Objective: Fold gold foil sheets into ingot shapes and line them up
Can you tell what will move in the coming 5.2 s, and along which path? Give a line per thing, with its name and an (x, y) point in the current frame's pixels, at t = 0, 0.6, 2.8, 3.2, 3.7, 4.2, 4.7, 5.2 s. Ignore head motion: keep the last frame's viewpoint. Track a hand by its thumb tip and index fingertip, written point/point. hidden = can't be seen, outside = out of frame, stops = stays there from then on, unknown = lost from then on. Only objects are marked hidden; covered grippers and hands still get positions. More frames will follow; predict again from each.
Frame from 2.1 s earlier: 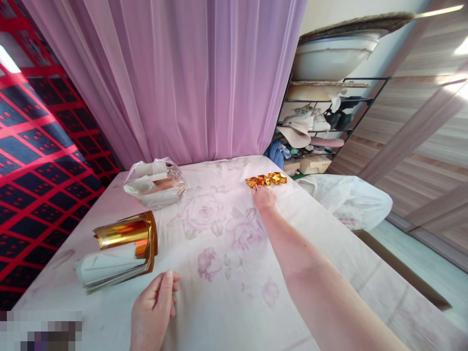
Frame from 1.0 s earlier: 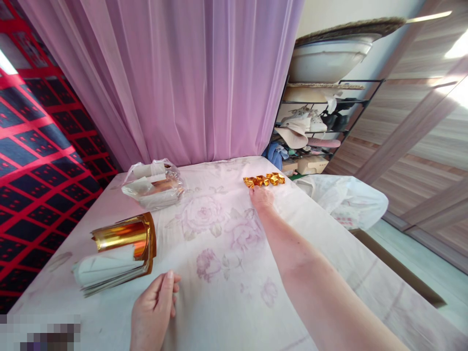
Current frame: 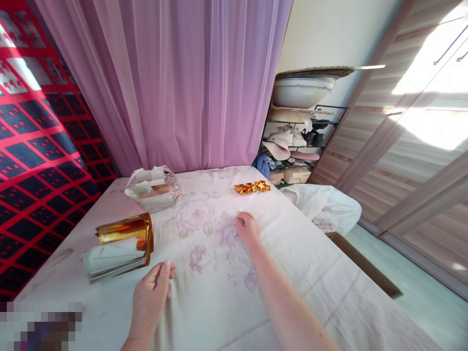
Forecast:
right hand: (238, 220)/(235, 218) (233, 243)/(228, 245) (233, 246)/(228, 247) (234, 246)/(228, 248) (234, 246)/(229, 248) (233, 246)/(228, 248) (234, 246)/(229, 247) (239, 243)/(233, 236)

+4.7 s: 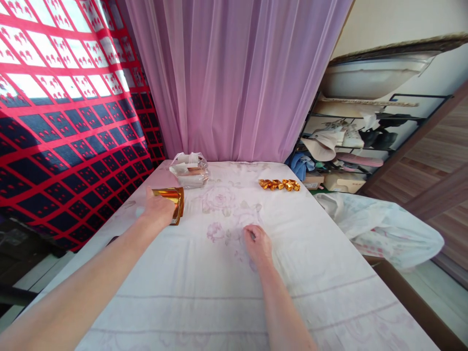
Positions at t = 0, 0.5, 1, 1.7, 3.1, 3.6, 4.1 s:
gold foil sheet with white back: (168, 196) (173, 200) (193, 201) (214, 239) stops
left hand: (173, 210)/(168, 217) (169, 210)/(168, 217) (193, 216)/(194, 222) (220, 241)/(219, 238) (200, 235)/(203, 233) stops
right hand: (247, 231)/(243, 230) (253, 231)/(249, 223) (257, 229)/(254, 222) (260, 228)/(262, 223) (273, 220)/(270, 217) (274, 219)/(271, 216) unknown

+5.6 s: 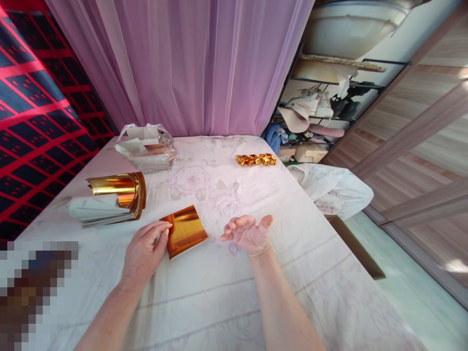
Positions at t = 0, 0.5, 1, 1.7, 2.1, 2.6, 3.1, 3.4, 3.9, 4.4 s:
gold foil sheet with white back: (185, 230) (185, 230) (186, 230) (185, 231) (186, 234) (192, 239) (198, 241) (198, 239) (205, 224) (195, 234)
left hand: (166, 231)/(170, 226) (166, 231)/(170, 226) (166, 230)/(170, 226) (161, 227)/(163, 220) (160, 228)/(162, 223) (171, 230)/(174, 230) (176, 232)/(180, 231) (174, 232)/(176, 228) (180, 237)/(184, 238) (156, 226)/(168, 234)
right hand: (271, 217)/(240, 223) (253, 210)/(235, 223) (236, 213)/(233, 220) (229, 207)/(226, 215) (225, 210)/(223, 214) (215, 218)/(215, 208) (212, 220)/(213, 218) (217, 213)/(216, 213) (232, 207)/(230, 206) (222, 226)/(219, 226)

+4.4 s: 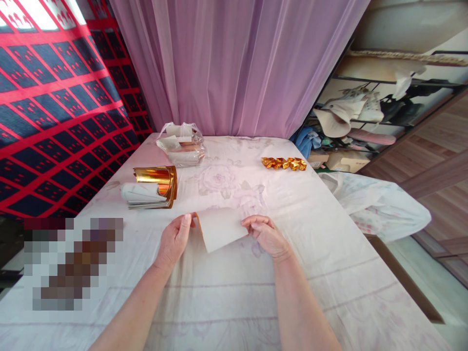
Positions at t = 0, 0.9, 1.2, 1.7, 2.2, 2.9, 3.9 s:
gold foil sheet with white back: (221, 228) (222, 239) stops
left hand: (187, 216)/(196, 224) (210, 233)/(211, 227) (208, 234)/(211, 227) (209, 235)/(214, 226) stops
right hand: (248, 225)/(245, 225) (248, 234)/(243, 245) (249, 236)/(242, 232) (253, 222)/(250, 221) (258, 215)/(256, 216) (259, 212)/(257, 213) (252, 217)/(247, 214)

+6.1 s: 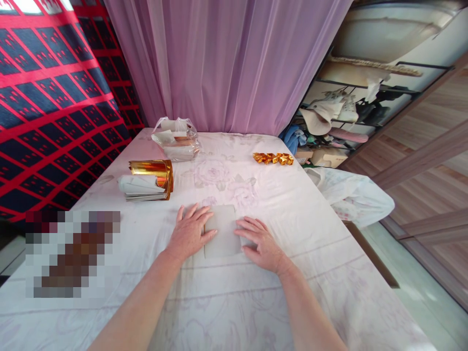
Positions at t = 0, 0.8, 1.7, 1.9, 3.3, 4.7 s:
right hand: (246, 249)/(231, 235) (232, 253)/(224, 243) (250, 238)/(238, 229) (252, 241)/(241, 232) (241, 248)/(233, 233) (237, 233)/(236, 217)

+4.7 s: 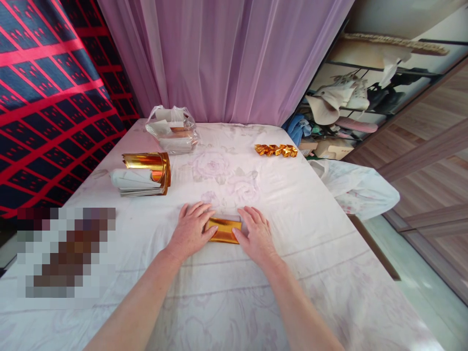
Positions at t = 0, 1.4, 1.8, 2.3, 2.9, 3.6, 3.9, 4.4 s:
left hand: (213, 225)/(216, 214) (210, 219)/(209, 219) (210, 218)/(210, 219) (210, 218)/(209, 222) stops
right hand: (236, 228)/(236, 211) (233, 217)/(231, 203) (232, 216)/(229, 208) (234, 216)/(232, 216) (235, 216)/(233, 214) (238, 215)/(237, 208) stops

